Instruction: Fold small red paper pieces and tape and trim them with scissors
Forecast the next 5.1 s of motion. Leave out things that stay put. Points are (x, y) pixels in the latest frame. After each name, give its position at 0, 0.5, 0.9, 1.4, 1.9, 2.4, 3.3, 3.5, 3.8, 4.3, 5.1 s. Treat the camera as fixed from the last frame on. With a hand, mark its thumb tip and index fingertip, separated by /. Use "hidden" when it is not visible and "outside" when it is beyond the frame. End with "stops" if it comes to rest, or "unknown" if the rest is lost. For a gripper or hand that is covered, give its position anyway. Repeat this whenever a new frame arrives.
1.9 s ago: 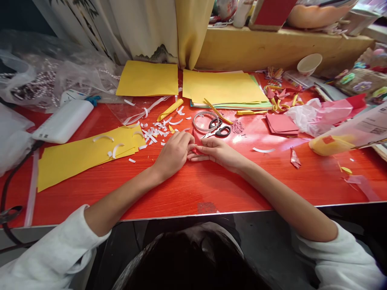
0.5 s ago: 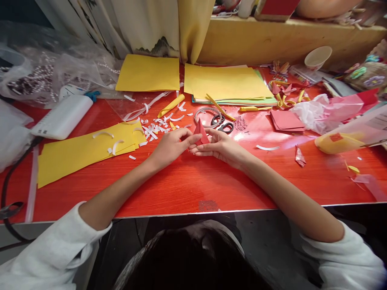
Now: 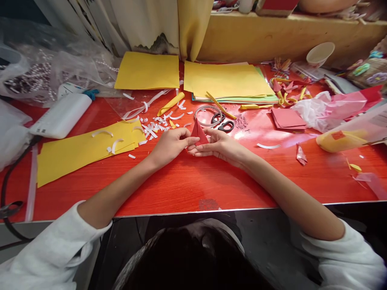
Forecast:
small folded red paper: (198, 133) (197, 132) (199, 135) (201, 139) (199, 138) (202, 139) (202, 137) (203, 137) (203, 137) (200, 122) (197, 129)
left hand: (200, 138)/(189, 147) (197, 135)/(186, 146) (198, 138)/(193, 146) (196, 138)/(193, 145) (194, 134)/(192, 144) (199, 140)/(194, 148) (200, 143)/(194, 150) (199, 144)/(195, 151) (201, 141)/(194, 149) (198, 131)/(196, 137) (199, 131)/(199, 140)
right hand: (197, 148)/(191, 133) (197, 138)/(196, 139) (198, 134)/(202, 141) (198, 137)/(201, 144) (198, 136)/(200, 141) (199, 133)/(203, 140) (200, 131)/(205, 140) (199, 135)/(200, 141) (201, 130)/(201, 138) (206, 138)/(198, 138) (202, 137)/(202, 129)

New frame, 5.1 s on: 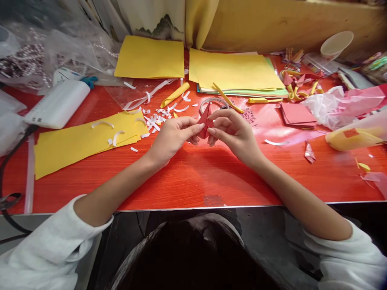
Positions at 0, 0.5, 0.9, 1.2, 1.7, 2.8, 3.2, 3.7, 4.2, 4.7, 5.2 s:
small folded red paper: (205, 121) (205, 121) (202, 119) (199, 122) (197, 121) (198, 128) (199, 123) (206, 130) (209, 131) (206, 138) (205, 138)
left hand: (208, 124)/(206, 133) (211, 126)/(205, 136) (206, 123)/(200, 136) (208, 127)/(199, 139) (208, 126)/(197, 137) (207, 130)/(198, 141) (206, 125)/(200, 133) (206, 130)/(205, 125) (204, 132)/(207, 127) (198, 137)/(208, 134) (207, 131)/(198, 141)
right hand: (211, 130)/(210, 121) (209, 130)/(216, 121) (201, 135)/(202, 145) (200, 139)/(203, 148) (204, 133)/(204, 144) (205, 133)/(206, 148) (202, 134)/(207, 144) (210, 130)/(205, 127) (217, 130)/(211, 126) (207, 135)/(204, 142) (205, 135)/(204, 140)

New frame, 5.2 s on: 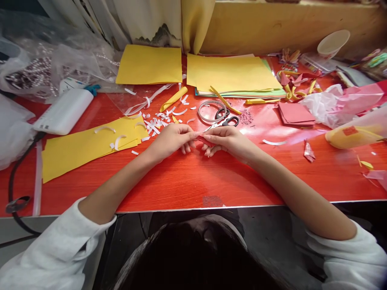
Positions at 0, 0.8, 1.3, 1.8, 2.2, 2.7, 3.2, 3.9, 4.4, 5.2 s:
left hand: (204, 133)/(196, 143) (201, 137)/(202, 137) (199, 139)/(204, 138) (200, 138)/(200, 144) (198, 142)/(201, 144) (198, 144)/(202, 146) (197, 142)/(200, 147) (203, 135)/(194, 149) (200, 136)/(194, 146) (201, 138)/(197, 145)
right hand: (202, 137)/(202, 141) (204, 137)/(203, 142) (206, 138)/(205, 143) (207, 137)/(206, 144) (208, 140)/(207, 146) (207, 142)/(206, 147) (209, 142)/(207, 145) (202, 143)/(201, 145) stops

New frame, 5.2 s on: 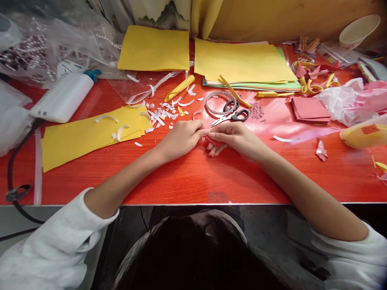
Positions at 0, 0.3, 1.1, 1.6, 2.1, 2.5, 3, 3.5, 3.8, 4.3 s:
small folded red paper: (207, 138) (208, 138) (208, 135) (207, 137) (208, 139) (209, 139) (209, 137) (209, 137) (220, 119) (216, 124)
left hand: (209, 131)/(204, 138) (203, 128)/(200, 138) (205, 120)/(200, 132) (209, 119)/(201, 134) (213, 123)/(202, 136) (210, 122)/(201, 133) (208, 118)/(201, 131) (211, 121)/(203, 132) (223, 132)/(216, 117) (223, 137)/(220, 129)
right hand: (208, 135)/(205, 140) (207, 134)/(205, 141) (209, 131)/(209, 135) (206, 136)/(210, 144) (206, 136)/(209, 145) (208, 135)/(210, 145) (207, 135)/(211, 145) (209, 132)/(206, 141) (223, 117)/(215, 121) (220, 120)/(225, 126)

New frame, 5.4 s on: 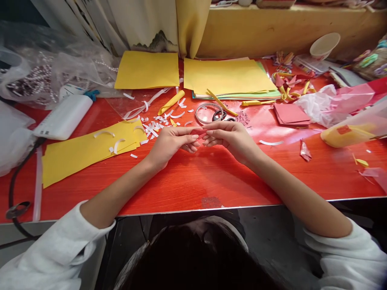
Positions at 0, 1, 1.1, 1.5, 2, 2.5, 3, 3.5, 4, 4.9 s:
small folded red paper: (199, 133) (202, 139) (202, 139) (203, 141) (201, 139) (199, 136) (197, 136) (194, 142) (196, 143) (200, 134)
left hand: (200, 137)/(203, 130) (201, 140)/(206, 131) (199, 140)/(205, 132) (198, 140)/(205, 135) (204, 138)/(204, 137) (199, 134)/(200, 135) (195, 133)/(198, 136) (195, 136)/(196, 144) (200, 137)/(200, 140) (199, 138)/(201, 136)
right hand: (208, 132)/(204, 129) (212, 136)/(209, 134) (212, 137)/(209, 134) (206, 136)/(204, 140) (202, 137)/(202, 143) (205, 135)/(202, 142) (201, 133)/(202, 145) (198, 144)/(199, 152) (196, 148)/(197, 156) (203, 132)/(201, 137)

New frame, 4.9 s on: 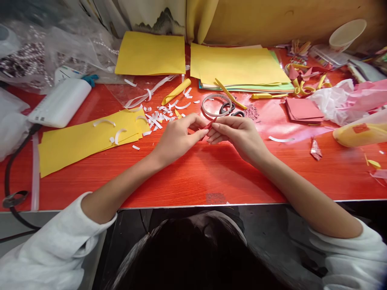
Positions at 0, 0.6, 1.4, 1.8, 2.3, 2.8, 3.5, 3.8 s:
small folded red paper: (209, 126) (202, 140) (206, 131) (208, 133) (210, 129) (209, 131) stops
right hand: (213, 124)/(209, 130) (208, 132)/(205, 138) (208, 131)/(207, 137) (209, 131)/(211, 137) (213, 127)/(209, 137) (212, 127)/(209, 134) (211, 129)/(208, 134) (211, 131)/(208, 134)

